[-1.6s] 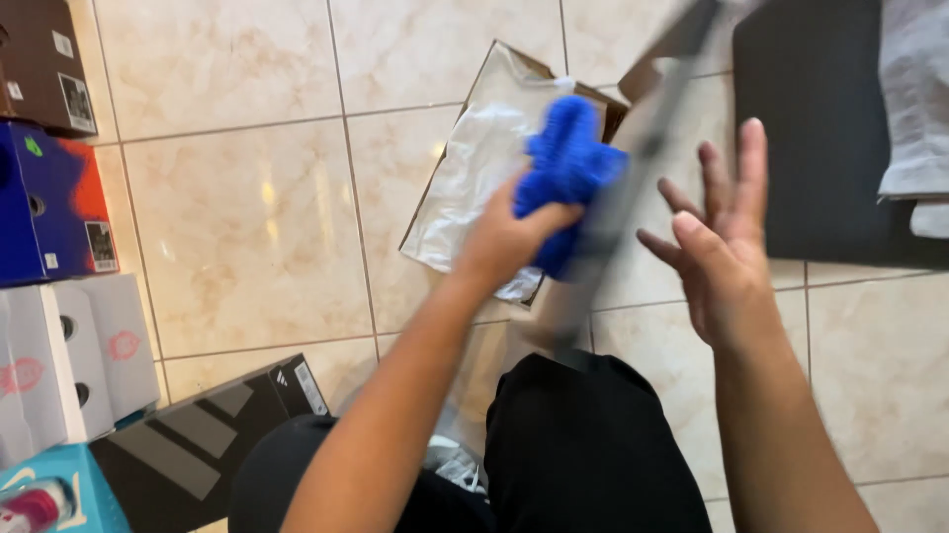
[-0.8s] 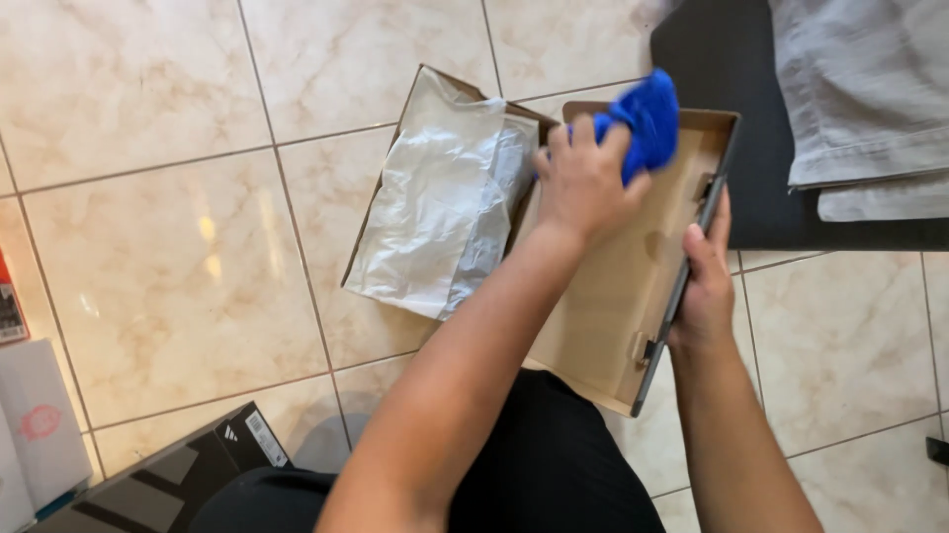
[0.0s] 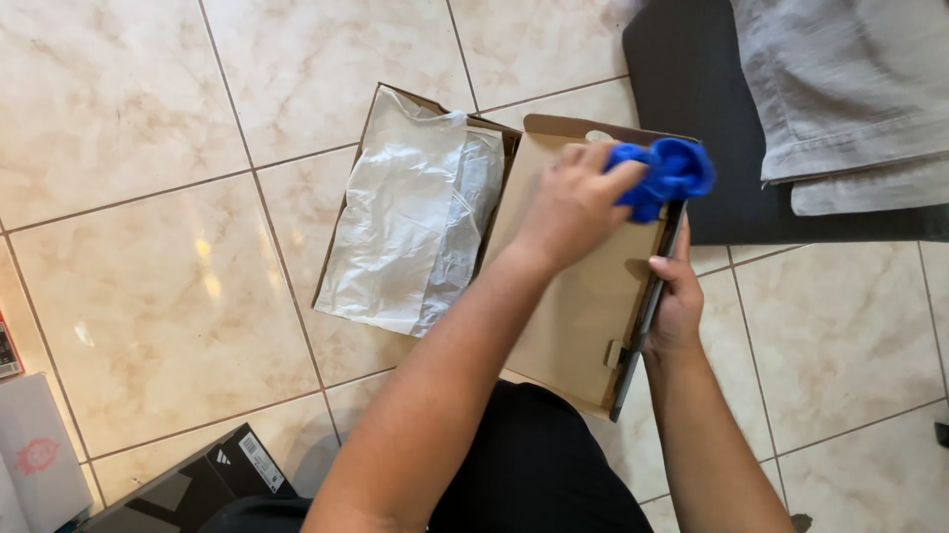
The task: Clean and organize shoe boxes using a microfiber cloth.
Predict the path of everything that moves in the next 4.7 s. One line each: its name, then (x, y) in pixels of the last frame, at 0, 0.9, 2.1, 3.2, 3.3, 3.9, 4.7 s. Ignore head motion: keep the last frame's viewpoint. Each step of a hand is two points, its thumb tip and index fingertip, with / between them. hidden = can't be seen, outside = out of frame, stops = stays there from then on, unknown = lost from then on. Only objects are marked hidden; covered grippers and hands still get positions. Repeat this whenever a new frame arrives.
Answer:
blue microfiber cloth: (661, 173) (614, 333) (650, 167) (342, 306) (342, 310) (395, 205) (349, 369)
dark grey Adidas shoe box: (497, 237) (498, 236) (489, 240) (445, 228) (399, 220) (404, 212) (407, 230)
left hand: (620, 208)/(632, 173) (567, 349)/(588, 329) (615, 182)/(618, 163) (312, 277)/(324, 267) (314, 282)/(325, 272) (409, 241)/(392, 205) (306, 333)/(325, 350)
right hand: (652, 259)/(678, 202) (679, 231)/(673, 196) (658, 243)/(666, 198) (486, 195)/(543, 102) (445, 189)/(504, 98) (458, 205)/(456, 156) (441, 174)/(462, 134)

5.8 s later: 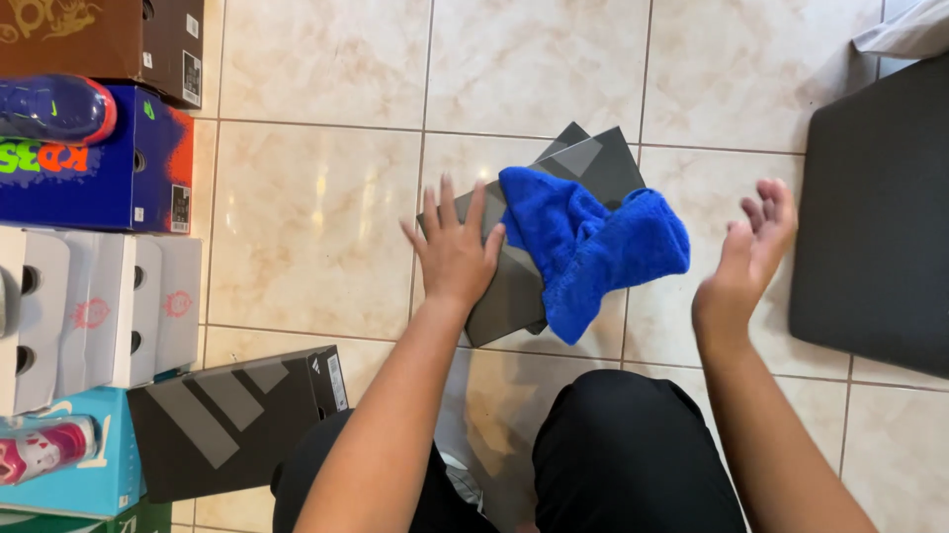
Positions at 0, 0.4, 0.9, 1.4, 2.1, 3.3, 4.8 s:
blue microfiber cloth: (593, 244) (650, 213) (657, 196) (689, 278) (365, 359) (316, 450) (341, 312)
dark grey Adidas shoe box: (531, 237) (550, 240) (570, 241) (580, 243) (256, 345) (217, 445) (175, 455)
left hand: (506, 225)/(483, 182) (517, 231)/(496, 193) (527, 236)/(502, 198) (445, 221)/(454, 230) (57, 395)/(85, 379) (108, 528)/(155, 498) (119, 517)/(108, 532)
right hand: (715, 231)/(750, 189) (596, 285)/(598, 242) (633, 161)/(628, 151) (652, 230)/(649, 233) (312, 315)/(333, 317) (286, 383)/(292, 380) (299, 273)/(303, 278)

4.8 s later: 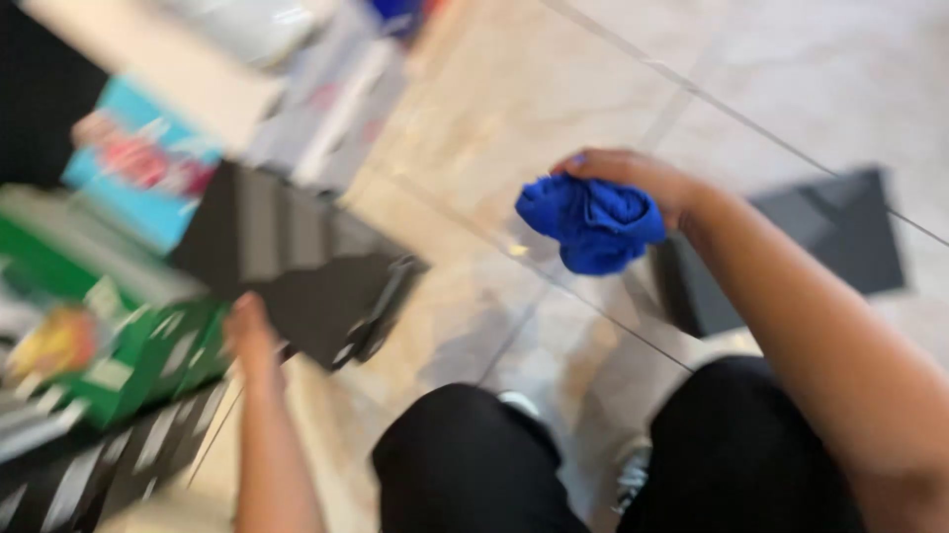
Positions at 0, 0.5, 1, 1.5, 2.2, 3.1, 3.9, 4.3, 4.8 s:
blue microfiber cloth: (590, 222) (781, 275) (778, 292) (734, 294) (828, 283) (808, 327) (766, 308) (757, 348) (801, 393)
dark grey Adidas shoe box: (289, 266) (392, 253) stops
dark grey Adidas shoe box: (786, 249) (786, 249) (753, 259) (763, 281) (746, 285) (747, 285) (695, 299) (705, 294) (705, 294)
left hand: (243, 297)/(221, 303) (611, 243)/(617, 210) (677, 238)/(659, 213) (683, 242)/(676, 213) (672, 236)/(664, 207) (667, 245)/(668, 212) (710, 300)/(729, 264) (717, 300)/(735, 263) (731, 297)/(742, 260)
right hand: (571, 164)/(556, 171) (730, 253)/(764, 208) (772, 259)/(782, 228) (695, 327)/(712, 293) (772, 274)/(800, 235) (748, 320)/(781, 289) (813, 292)/(803, 281) (811, 326)/(788, 315) (821, 375)/(816, 370)

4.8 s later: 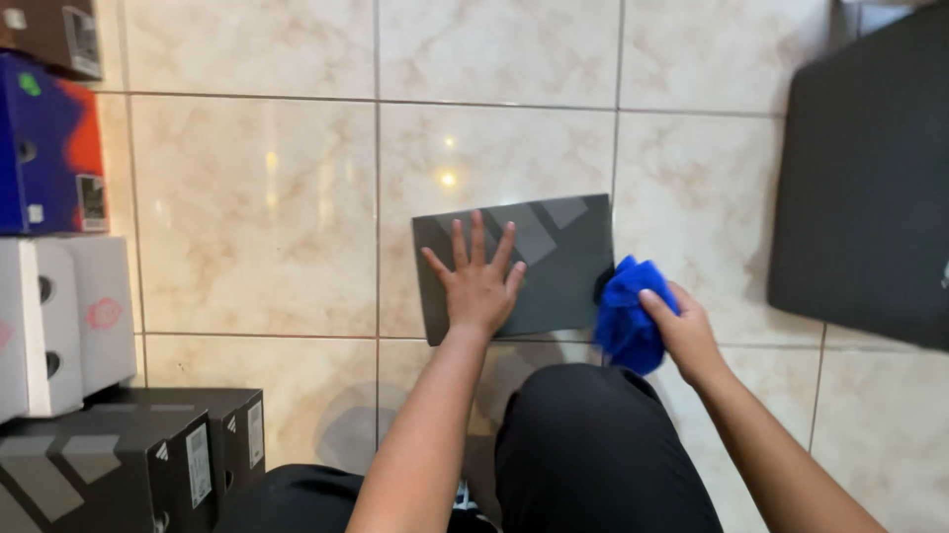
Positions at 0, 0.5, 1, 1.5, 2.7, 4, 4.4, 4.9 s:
blue microfiber cloth: (630, 314) (446, 262) (399, 209) (416, 318) (468, 335) (450, 327) (422, 289) (408, 242)
dark grey Adidas shoe box: (515, 266) (513, 266) (514, 264) (514, 259) (540, 289) (532, 264) (520, 263) (522, 251)
left hand: (526, 264)/(516, 225) (521, 297)/(492, 252) (416, 223)/(402, 214) (413, 311)/(419, 318) (487, 335)/(487, 336) (454, 332)/(447, 329) (455, 321)/(455, 317) (434, 285)/(427, 284)
right hand: (633, 290)/(635, 283) (539, 259)/(547, 217) (528, 273)/(537, 232) (525, 273)/(544, 233) (555, 279)/(593, 240) (541, 223)/(568, 164) (548, 228)/(595, 196) (549, 223)/(604, 197)

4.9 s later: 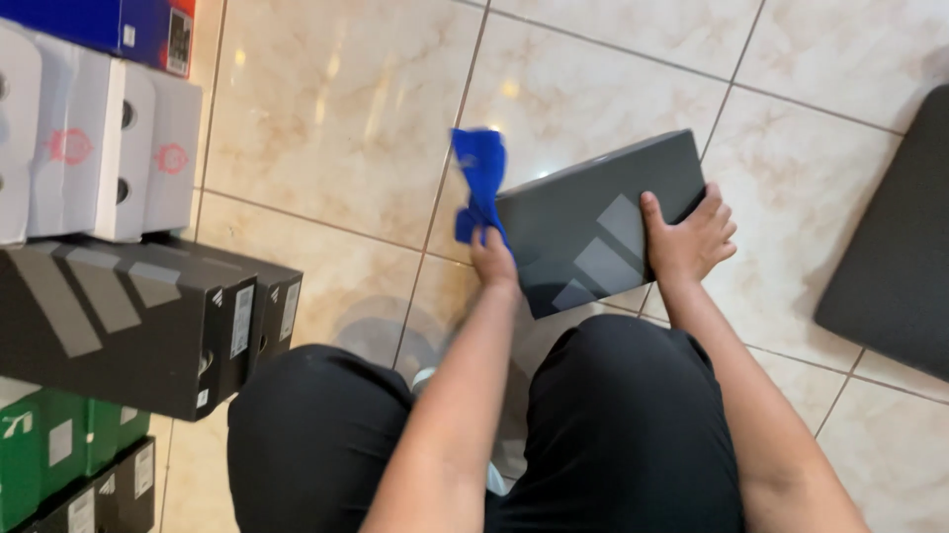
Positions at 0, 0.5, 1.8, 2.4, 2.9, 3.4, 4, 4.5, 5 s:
blue microfiber cloth: (479, 184) (410, 209) (483, 314) (482, 250) (490, 190) (432, 133) (580, 189) (524, 197) (585, 236)
dark grey Adidas shoe box: (602, 222) (598, 214) (575, 257) (607, 228) (607, 230) (572, 179) (564, 157) (558, 176) (570, 166)
left hand: (495, 234)/(484, 231) (438, 233)/(428, 230) (510, 320)/(501, 320) (515, 284)/(507, 281) (492, 234)/(474, 237) (483, 180)/(473, 190) (525, 174)/(508, 134) (509, 161)/(485, 129) (527, 214)/(503, 143)
right hand: (642, 200)/(708, 189) (648, 225)/(703, 243) (600, 238)/(641, 193) (686, 174)/(760, 155) (650, 177)/(694, 155) (650, 193)/(697, 169) (558, 218)/(590, 193) (532, 232)/(517, 181) (571, 286)/(570, 230)

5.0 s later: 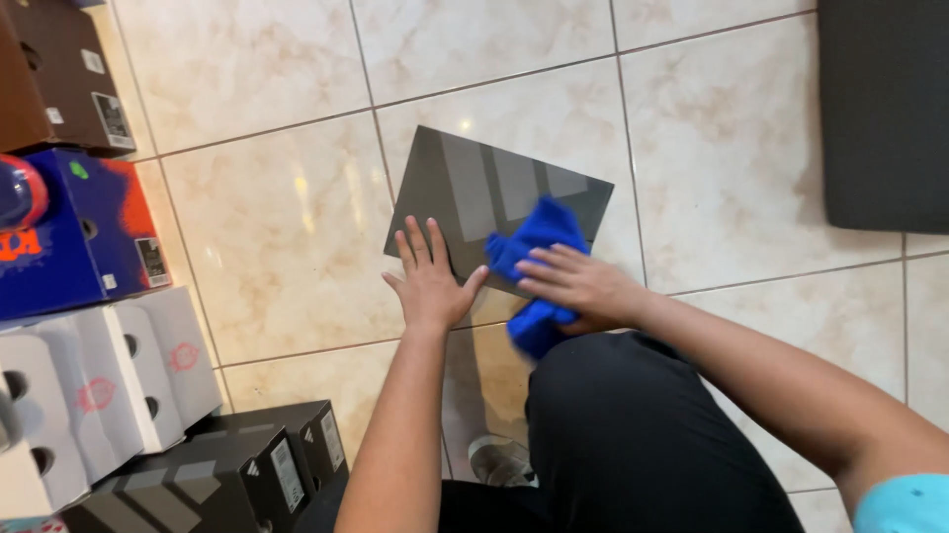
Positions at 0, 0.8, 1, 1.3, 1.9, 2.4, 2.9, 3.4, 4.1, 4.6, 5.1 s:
blue microfiber cloth: (540, 269) (571, 243) (562, 282) (571, 239) (626, 289) (553, 321) (395, 263) (424, 270) (445, 209) (451, 173) (452, 164)
dark grey Adidas shoe box: (498, 215) (503, 212) (504, 212) (507, 203) (500, 190) (538, 168) (530, 171) (534, 185) (519, 206) stops
left hand: (482, 273)/(433, 224) (505, 268)/(438, 225) (507, 270)/(439, 223) (504, 268)/(439, 218) (450, 214)/(418, 180) (417, 177)/(423, 173) (384, 223)/(349, 178) (395, 242)/(370, 202) (381, 247)/(360, 205) (377, 256)/(356, 214) (379, 254)/(359, 212)
right hand: (552, 316)/(521, 273) (602, 223)/(583, 224) (603, 259)/(588, 255) (602, 220)/(598, 214) (607, 240)/(605, 233) (542, 339)/(506, 298) (451, 246)/(441, 162) (457, 295)/(453, 280) (492, 221)/(451, 194) (494, 191)/(448, 137) (476, 174)/(442, 134)

